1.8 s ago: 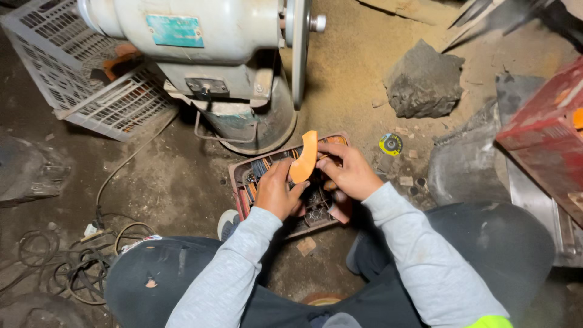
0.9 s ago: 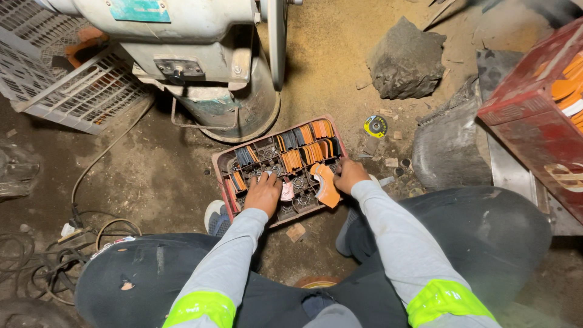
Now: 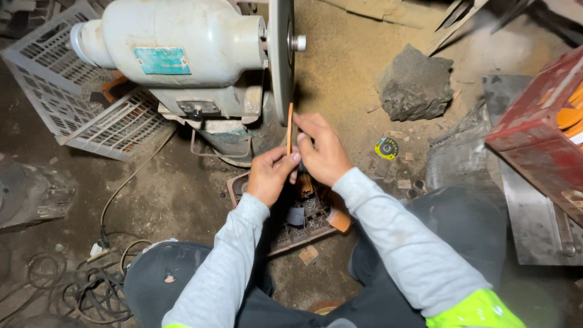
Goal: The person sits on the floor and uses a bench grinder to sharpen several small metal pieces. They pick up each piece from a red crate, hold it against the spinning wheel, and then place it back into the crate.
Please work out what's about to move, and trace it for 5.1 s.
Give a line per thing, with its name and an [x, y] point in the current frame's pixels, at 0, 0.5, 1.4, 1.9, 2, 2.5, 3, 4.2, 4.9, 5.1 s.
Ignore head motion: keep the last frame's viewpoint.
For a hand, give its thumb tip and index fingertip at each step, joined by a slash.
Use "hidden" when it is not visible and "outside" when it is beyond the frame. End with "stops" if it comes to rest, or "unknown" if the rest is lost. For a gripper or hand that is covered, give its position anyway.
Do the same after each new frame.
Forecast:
curved orange metal piece: [290, 130] [290, 128] [290, 114] [299, 148] [300, 141] [298, 142] [291, 116] [292, 114] [292, 148] [290, 121]
left hand: [297, 157]/[301, 152] [297, 157]/[301, 152] [294, 142]/[300, 139] [295, 179]/[287, 159] [305, 172]/[298, 155] [302, 173]/[296, 156] [294, 142]/[299, 144] [297, 142]/[302, 140] [300, 173]/[289, 154] [295, 150]/[302, 143]
right hand: [304, 134]/[295, 115] [307, 137]/[295, 117] [304, 125]/[293, 103] [317, 149]/[305, 138] [315, 146]/[302, 127] [313, 142]/[300, 128] [302, 129]/[293, 104] [308, 126]/[293, 105] [318, 146]/[304, 142] [303, 131]/[292, 113]

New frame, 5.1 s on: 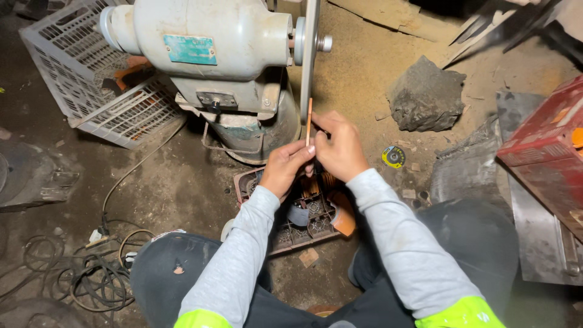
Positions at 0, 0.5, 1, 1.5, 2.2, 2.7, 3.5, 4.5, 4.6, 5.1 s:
curved orange metal piece: [309, 122] [304, 156] [308, 132] [304, 135] [312, 164] [304, 154] [344, 221] stops
curved dark gray metal piece: [298, 215] [298, 215] [298, 215] [298, 215] [298, 215] [298, 215] [301, 215] [321, 173] [321, 165] [305, 119]
left hand: [312, 151]/[319, 145] [304, 179]/[285, 151] [315, 157]/[319, 150] [305, 163]/[314, 156] [317, 187]/[303, 164] [309, 177]/[308, 157] [287, 212]/[293, 201] [324, 201]/[307, 171] [323, 195]/[310, 170] [306, 148]/[313, 136]
right hand: [323, 133]/[313, 114] [334, 165]/[319, 158] [323, 142]/[314, 128] [320, 152]/[307, 133] [336, 169]/[324, 159] [323, 157]/[307, 146] [350, 208]/[358, 205] [328, 182]/[331, 171] [328, 173]/[329, 156] [318, 133]/[308, 109]

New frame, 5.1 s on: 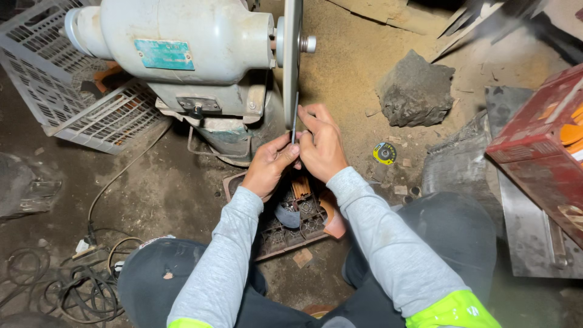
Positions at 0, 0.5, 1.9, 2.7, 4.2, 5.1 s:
curved dark gray metal piece: [295, 119] [301, 158] [309, 161] [296, 162] [291, 128] [314, 164]
left hand: [297, 148]/[304, 136] [300, 187]/[291, 162] [307, 178]/[298, 163] [298, 177]/[293, 165] [299, 155]/[304, 152] [322, 191]/[300, 159]
right hand: [309, 133]/[298, 109] [318, 160]/[307, 147] [326, 149]/[320, 140] [322, 161]/[305, 159] [309, 143]/[298, 127] [318, 166]/[327, 158]

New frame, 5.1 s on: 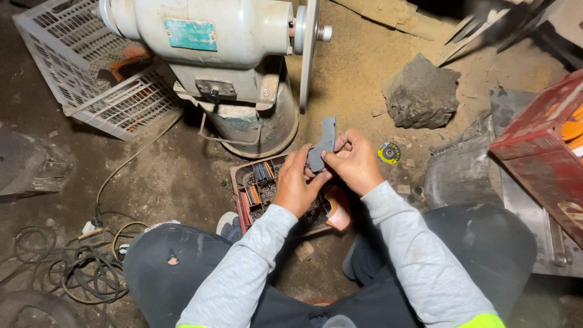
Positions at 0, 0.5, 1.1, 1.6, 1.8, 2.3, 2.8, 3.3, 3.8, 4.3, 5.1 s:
curved dark gray metal piece: [324, 145] [312, 100] [344, 175] [346, 213] stops
curved dark gray metal piece: [295, 208] [295, 208] [295, 208] [295, 208] [303, 204] [326, 167] [312, 105] [317, 141] [316, 104] [318, 140] [316, 125]
left hand: [328, 179]/[309, 146] [309, 136]/[313, 124] [308, 200]/[303, 176] [287, 207]/[292, 200] [293, 211]/[290, 197] [314, 186]/[309, 167] [313, 134]/[316, 132] [314, 165]/[307, 149] [313, 136]/[319, 132] [312, 171]/[307, 155] [318, 159]/[316, 144]
right hand: [325, 154]/[335, 147] [317, 119]/[313, 95] [350, 172]/[350, 164] [352, 205]/[355, 198] [347, 198]/[352, 189] [333, 160]/[334, 154] [322, 116]/[313, 98] [333, 144]/[321, 138] [326, 117]/[318, 97] [336, 147]/[322, 141] [337, 134]/[326, 115]

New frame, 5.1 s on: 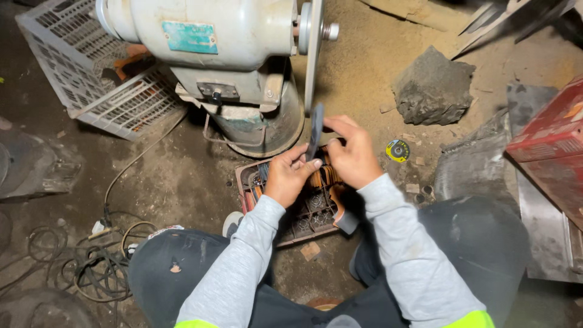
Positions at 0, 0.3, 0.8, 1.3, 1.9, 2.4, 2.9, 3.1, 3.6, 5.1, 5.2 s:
curved dark gray metal piece: [315, 132] [312, 106] [308, 150] [320, 164] [314, 106] [306, 147] [310, 133] [314, 147] [309, 124] hidden hidden
left hand: [319, 164]/[316, 148] [314, 138]/[318, 133] [319, 182]/[312, 172] [325, 184]/[306, 150] [317, 132]/[322, 133] [316, 168]/[299, 148] [314, 157]/[319, 147] [320, 170]/[311, 150] [314, 152]/[317, 142] [334, 216]/[331, 209] [333, 217]/[332, 211]
right hand: [338, 140]/[325, 120] [327, 123]/[319, 97] [322, 163]/[311, 148] [339, 160]/[333, 147] [330, 121]/[317, 100] [336, 148]/[319, 144] [326, 141]/[314, 128] [338, 148]/[322, 143] [324, 138]/[311, 125] [337, 210]/[350, 201] [336, 210]/[348, 201]

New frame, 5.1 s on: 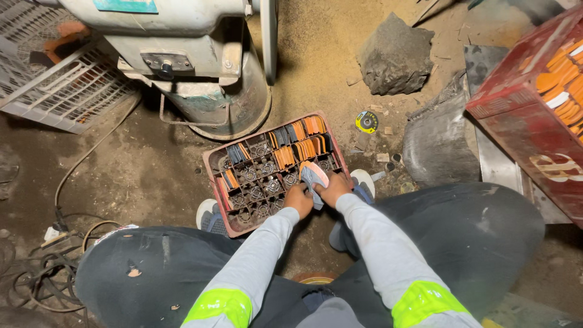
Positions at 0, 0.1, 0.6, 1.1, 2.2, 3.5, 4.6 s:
stack of curved orange and gray metal pieces: [313, 180] [313, 180] [308, 181] [308, 182] [275, 224] [237, 189] hidden
left hand: [311, 192]/[308, 187] [311, 193]/[309, 188] [304, 192]/[310, 188] [300, 185]/[305, 184] [264, 186]/[270, 180] [249, 190]/[228, 185] [291, 136]/[266, 132]
right hand: [314, 186]/[326, 177] [313, 186]/[325, 177] [305, 189]/[326, 176] [304, 188]/[323, 175] [280, 212]/[272, 214] [291, 220]/[303, 181] [293, 220]/[295, 203]

